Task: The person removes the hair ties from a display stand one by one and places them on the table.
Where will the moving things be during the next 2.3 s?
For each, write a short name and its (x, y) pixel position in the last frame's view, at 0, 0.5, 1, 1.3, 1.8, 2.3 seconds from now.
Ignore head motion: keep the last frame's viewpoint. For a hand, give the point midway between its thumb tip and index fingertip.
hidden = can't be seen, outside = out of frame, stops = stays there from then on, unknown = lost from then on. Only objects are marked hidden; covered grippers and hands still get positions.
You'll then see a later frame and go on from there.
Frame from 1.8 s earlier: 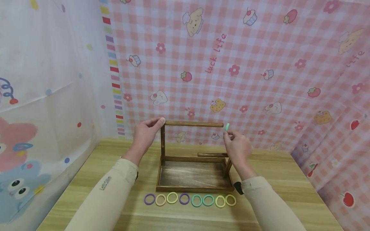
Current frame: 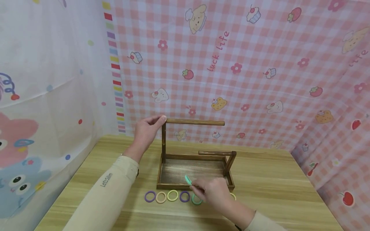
mint green hair tie: (188, 180) (171, 192) (141, 200) (137, 199) (138, 203) (138, 203)
right hand: (190, 183) (175, 194) (152, 201) (147, 197) (153, 193) (200, 189)

